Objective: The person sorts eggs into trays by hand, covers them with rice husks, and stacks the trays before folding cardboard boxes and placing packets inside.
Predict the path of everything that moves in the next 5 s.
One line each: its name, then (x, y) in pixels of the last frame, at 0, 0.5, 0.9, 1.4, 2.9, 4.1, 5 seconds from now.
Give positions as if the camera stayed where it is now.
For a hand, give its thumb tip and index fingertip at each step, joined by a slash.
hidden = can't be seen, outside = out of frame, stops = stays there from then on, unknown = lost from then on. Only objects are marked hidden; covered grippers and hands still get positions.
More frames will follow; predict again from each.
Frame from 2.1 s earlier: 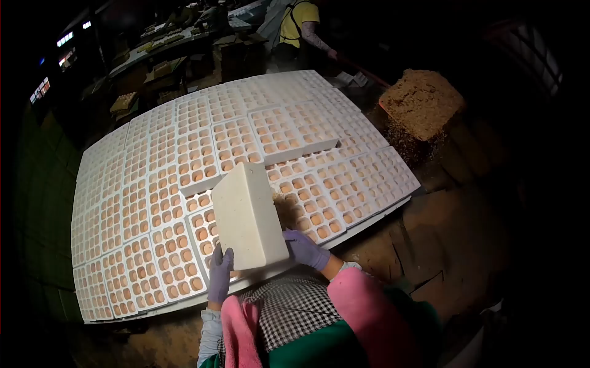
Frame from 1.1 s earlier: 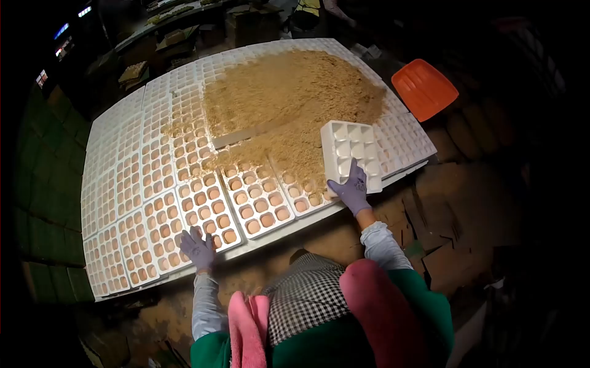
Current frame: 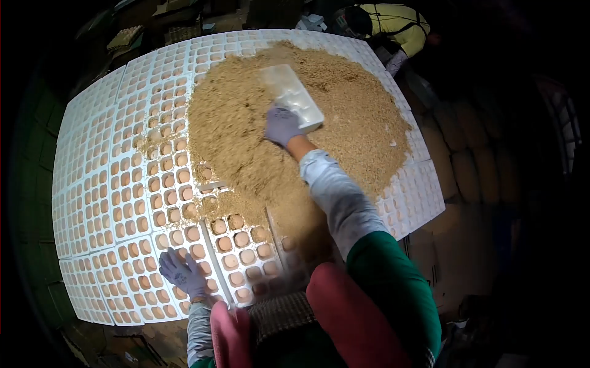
empty white foam egg tray: (290, 99) (394, 150) (206, 132) (356, 210) (282, 85) (162, 185) (146, 238)
left hand: (186, 256)/(168, 249) (186, 256)/(169, 250) (185, 257)/(169, 250) (185, 258)/(168, 252) (157, 256)/(139, 250) (95, 287)/(84, 282) (122, 294)/(113, 273)
right hand: (269, 126)/(274, 108) (384, 152)/(404, 143) (191, 178)/(202, 138) (324, 236)/(358, 207) (265, 115)/(267, 104) (146, 207)/(156, 175) (141, 255)/(142, 224)

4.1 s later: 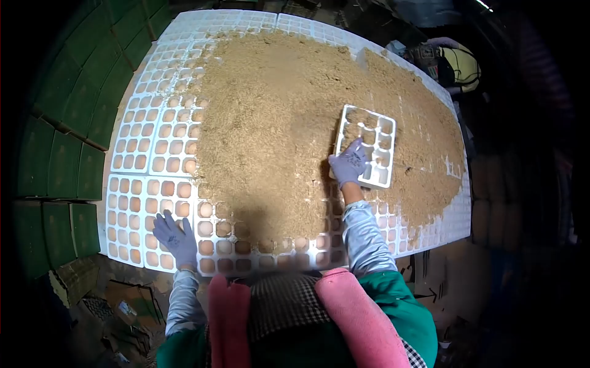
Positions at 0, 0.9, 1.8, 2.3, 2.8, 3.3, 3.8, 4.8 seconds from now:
empty white foam egg tray: (366, 146) (361, 182) (169, 121) (220, 70) (245, 75) (225, 66) (238, 56) (134, 150)
left hand: (183, 221)/(165, 212) (255, 236)/(251, 208) (152, 166)/(138, 142) (141, 118)/(132, 111) (137, 124)/(132, 113) (185, 121)/(176, 116) (90, 305)/(93, 304) outside
right hand: (327, 155)/(359, 136) (318, 197)/(343, 169) (172, 165)/(169, 127) (216, 102)/(223, 69) (233, 108)/(242, 74) (216, 97)/(226, 64) (222, 81)/(236, 54) (147, 184)/(137, 155)

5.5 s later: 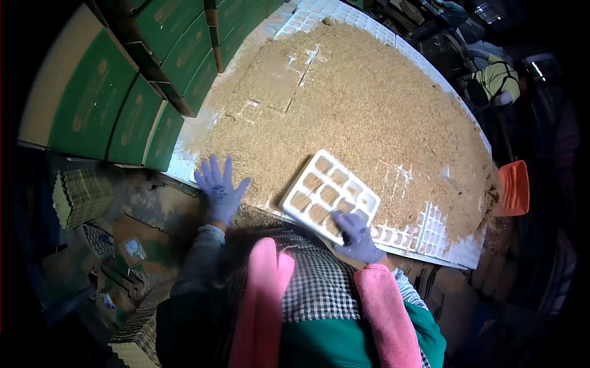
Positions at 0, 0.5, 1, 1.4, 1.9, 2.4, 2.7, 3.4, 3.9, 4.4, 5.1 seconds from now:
empty white foam egg tray: (330, 197) (319, 118) (393, 52) (345, 85) (401, 187) (362, 187) (360, 200) (332, 166) (279, 187) (319, 80) (405, 165)
left hand: (252, 182)/(235, 159) (271, 92)/(253, 71) (306, 46)/(295, 32) (299, 151)/(299, 133) (250, 173)/(247, 155) (243, 177)/(230, 155) (324, 228)/(348, 203) (348, 196)/(345, 164) (300, 210)/(290, 181) (337, 93)/(328, 77) (402, 190)/(406, 170)
right hand: (338, 240)/(337, 212) (333, 156)/(321, 127) (377, 63)/(388, 48) (354, 115)/(346, 88) (377, 210)/(396, 189) (336, 214)/(359, 190) (359, 237)/(364, 208) (355, 274)/(361, 260) (404, 248)/(410, 240) (399, 228)/(410, 222) (407, 248)/(416, 241)

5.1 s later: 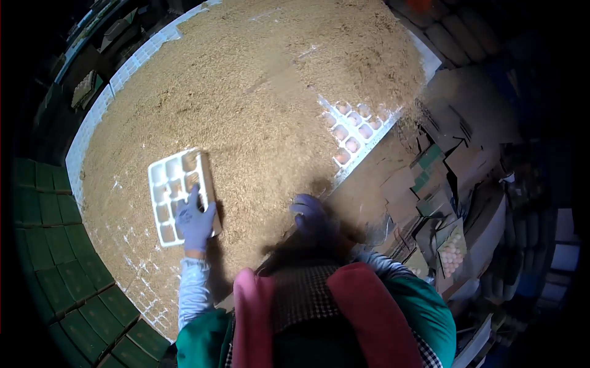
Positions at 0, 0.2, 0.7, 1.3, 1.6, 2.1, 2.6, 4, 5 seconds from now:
empty white foam egg tray: (182, 196) (198, 242) (342, 116) (196, 90) (216, 79) (350, 14) (212, 43) (222, 171) (222, 171)
pair of egg-filled foam trays: hidden hidden hidden hidden hidden (287, 29) (287, 29) (259, 57) (260, 45)
left hand: (211, 206)/(192, 188) (223, 224)/(198, 220) (374, 135)/(355, 112) (227, 72)/(205, 75) (242, 60)/(219, 63) (376, 25)/(366, 20) (238, 40)/(217, 39) (237, 79)/(229, 82) (236, 58)/(221, 64)
right hand: (298, 217)/(295, 203) (343, 220)/(339, 208) (389, 185)/(389, 172) (368, 128)/(367, 117) (371, 96)/(368, 85) (400, 85)/(397, 81) (370, 78)/(367, 72) (315, 53)/(317, 44) (311, 46)/(309, 44)

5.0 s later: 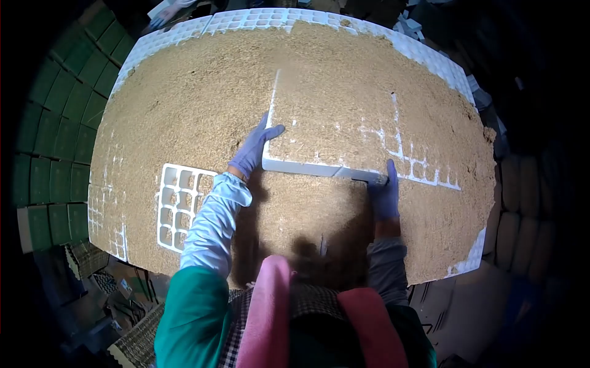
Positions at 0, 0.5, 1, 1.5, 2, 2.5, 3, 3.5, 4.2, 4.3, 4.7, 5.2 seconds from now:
empty white foam egg tray: (192, 209) (192, 209) (192, 209) (192, 209) (192, 209) (192, 209) (192, 209) (192, 209) (197, 202) (198, 199) (244, 286) (422, 219)
pair of egg-filled foam trays: (334, 124) (174, 171) (111, 223) (119, 215) stops
pair of egg-filled foam trays: (431, 143) (431, 143) (431, 143) (431, 143) (431, 143) (437, 153) (446, 170) (300, 266) (291, 249) (296, 247) (319, 248) (296, 254)
left hand: (285, 128)/(278, 112) (117, 224)/(120, 192) (92, 253)/(98, 244) (90, 227)/(90, 214) (340, 166)/(341, 151) (406, 147)/(395, 135) (397, 175)/(388, 147) (242, 298)/(226, 265) (249, 283)/(250, 271) (248, 282)/(247, 269) (244, 279)/(241, 265) (242, 282)/(230, 260)
right hand: (378, 172)/(382, 163) (273, 217)/(274, 195) (136, 240)/(152, 232) (223, 215)/(239, 198) (450, 182)/(452, 181) (459, 179)/(464, 181) (467, 214)/(470, 202) (366, 291)/(371, 279) (171, 247)/(171, 213) (178, 239)/(170, 213) (259, 325)/(233, 311) (394, 254)/(400, 232)

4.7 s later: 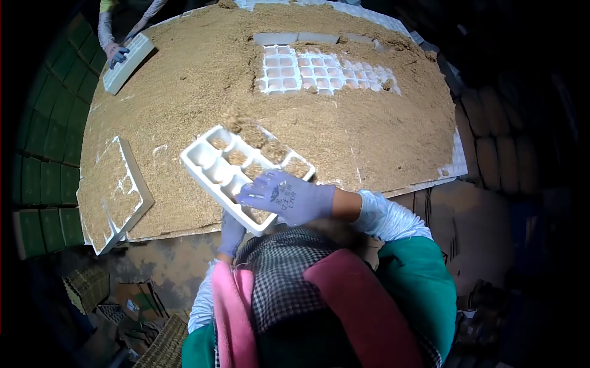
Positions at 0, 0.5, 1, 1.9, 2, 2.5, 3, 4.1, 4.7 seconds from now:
empty white foam egg tray: (247, 177) (387, 108) (397, 108) (397, 108) (397, 108) (382, 95) (276, 147) (236, 72) (261, 63)
pair of egg-filled foam trays: (309, 152) (289, 163) (287, 161) (97, 200) stops
left hand: (245, 212)/(239, 201) (244, 205)/(227, 192) (242, 197)/(224, 187) (82, 246)/(84, 240) (80, 246)/(78, 241) (211, 193)/(204, 175) (265, 180)/(289, 129) (252, 88)/(247, 78) (285, 70)/(280, 66)
right hand: (271, 224)/(239, 202) (377, 141)/(372, 116) (345, 174)/(351, 161) (128, 191)/(141, 165) (177, 158)/(196, 131) (387, 112)/(398, 105) (316, 166)/(294, 135) (327, 168)/(333, 158) (333, 167)/(335, 159)

